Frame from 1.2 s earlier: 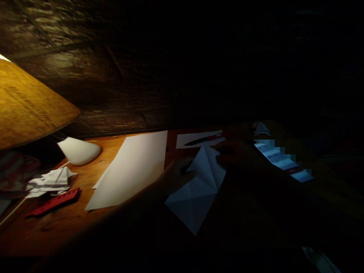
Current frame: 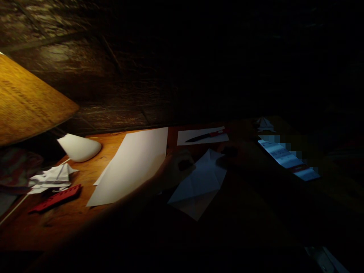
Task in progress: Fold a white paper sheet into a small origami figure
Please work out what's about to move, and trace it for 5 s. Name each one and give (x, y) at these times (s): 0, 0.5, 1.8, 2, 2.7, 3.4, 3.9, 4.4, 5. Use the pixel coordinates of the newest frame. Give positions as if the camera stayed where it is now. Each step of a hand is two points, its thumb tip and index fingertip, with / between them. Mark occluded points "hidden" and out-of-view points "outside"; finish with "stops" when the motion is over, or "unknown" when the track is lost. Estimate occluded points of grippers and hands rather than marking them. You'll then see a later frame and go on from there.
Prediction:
creased white origami paper: (200, 184) (201, 187) (202, 195) (203, 195) (202, 197) (202, 197) (201, 197) (198, 194) (199, 194)
left hand: (195, 166)/(193, 167) (192, 168)/(200, 169) (203, 187)/(216, 181) (203, 187)/(215, 183) (202, 188)/(218, 189) (202, 186)/(219, 189) (201, 186)/(218, 187) (190, 173)/(197, 175) (191, 173)/(192, 176)
right hand: (223, 159)/(217, 156) (225, 158)/(212, 158) (217, 172)/(214, 165) (217, 172)/(212, 165) (218, 174)/(213, 166) (215, 171)/(211, 166) (215, 184)/(207, 167) (217, 186)/(205, 170) (216, 184)/(204, 169)

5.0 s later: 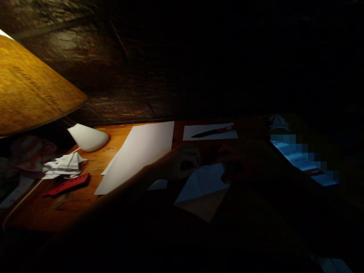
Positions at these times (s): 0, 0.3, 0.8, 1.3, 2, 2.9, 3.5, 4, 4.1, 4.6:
creased white origami paper: (204, 190) (203, 190) (204, 192) (204, 192) (210, 199) (212, 202) stops
left hand: (197, 169)/(197, 172) (196, 169)/(196, 171) (198, 170)/(199, 171) (193, 169)/(197, 172) (208, 194)/(230, 188) (208, 195)/(232, 187) (206, 195)/(229, 187) (213, 198)/(220, 186) (213, 199)/(219, 186) (210, 196)/(226, 185)
right hand: (222, 182)/(210, 166) (222, 181)/(210, 166) (225, 182)/(211, 167) (225, 182)/(211, 167) (224, 182)/(210, 166) (224, 183)/(210, 161) (224, 182)/(209, 157) (225, 181)/(209, 157) (224, 182)/(209, 157) (223, 166)/(212, 159)

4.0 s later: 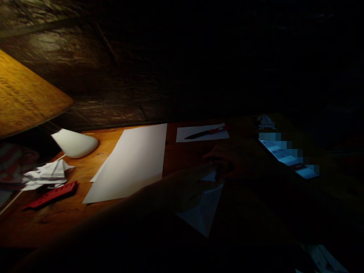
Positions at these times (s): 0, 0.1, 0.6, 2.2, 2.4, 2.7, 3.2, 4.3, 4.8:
right hand: (218, 181)/(202, 158) (217, 181)/(202, 158) (216, 166)/(205, 159) (211, 158)/(212, 141) (210, 159)/(213, 142) (218, 158)/(218, 137) unknown

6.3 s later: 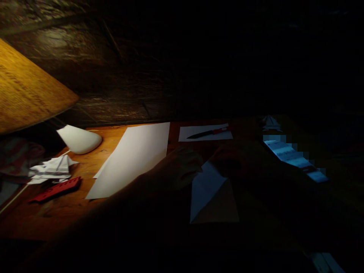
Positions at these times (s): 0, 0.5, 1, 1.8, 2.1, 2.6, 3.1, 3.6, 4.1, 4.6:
creased white origami paper: (212, 196) (223, 198) (225, 200) (223, 197) (222, 198) (223, 199) (223, 201) (224, 204) stops
left hand: (199, 173)/(204, 172) (199, 174)/(209, 172) (198, 176)/(208, 177) (202, 180)/(205, 176) (201, 179)/(205, 176) (211, 188)/(219, 165) (212, 188)/(220, 166) (211, 189)/(218, 167) (212, 189)/(222, 172) (211, 189)/(226, 177)
right hand: (221, 173)/(211, 164) (220, 173)/(212, 167) (220, 167)/(213, 166) (224, 161)/(217, 148) (225, 167)/(217, 145) (224, 169)/(217, 147) (227, 174)/(215, 146) (228, 187)/(215, 150) (228, 188)/(215, 155) (229, 187)/(219, 159)

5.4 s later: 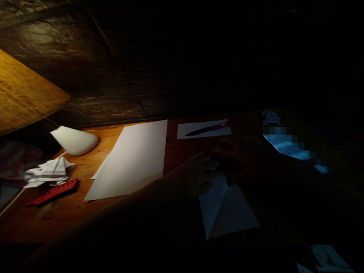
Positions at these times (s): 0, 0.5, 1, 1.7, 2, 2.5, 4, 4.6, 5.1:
left hand: (212, 185)/(225, 174) (213, 185)/(225, 174) (212, 185)/(226, 174) (213, 185)/(226, 174) (210, 177)/(228, 174) (211, 169)/(220, 170) (197, 169)/(206, 177) (186, 178)/(193, 191) (186, 176)/(198, 188)
right hand: (228, 183)/(211, 151) (229, 182)/(216, 146) (229, 182)/(215, 146) (228, 181)/(214, 147) (226, 167)/(216, 149) (224, 166)/(216, 149) stops

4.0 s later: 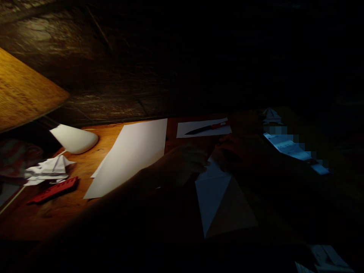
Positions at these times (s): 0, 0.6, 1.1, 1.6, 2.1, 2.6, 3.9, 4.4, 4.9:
creased white origami paper: (222, 197) (222, 196) (221, 196) (222, 197) (223, 187) (206, 166) (215, 189) (216, 181) (213, 188)
left hand: (196, 168)/(206, 176) (185, 177)/(192, 190) (185, 175)/(197, 187) (191, 179)/(196, 187) (212, 175)/(210, 163) (186, 142)/(184, 151) (202, 155)/(199, 158) (196, 150)/(195, 149) (188, 147)/(193, 148)
right hand: (223, 167)/(216, 149) (223, 167)/(217, 148) (223, 167)/(217, 148) (223, 160)/(217, 147) (229, 140)/(219, 133) (215, 151)/(212, 137) (210, 163)/(208, 156) (211, 156)/(211, 149) (211, 166)/(204, 158)

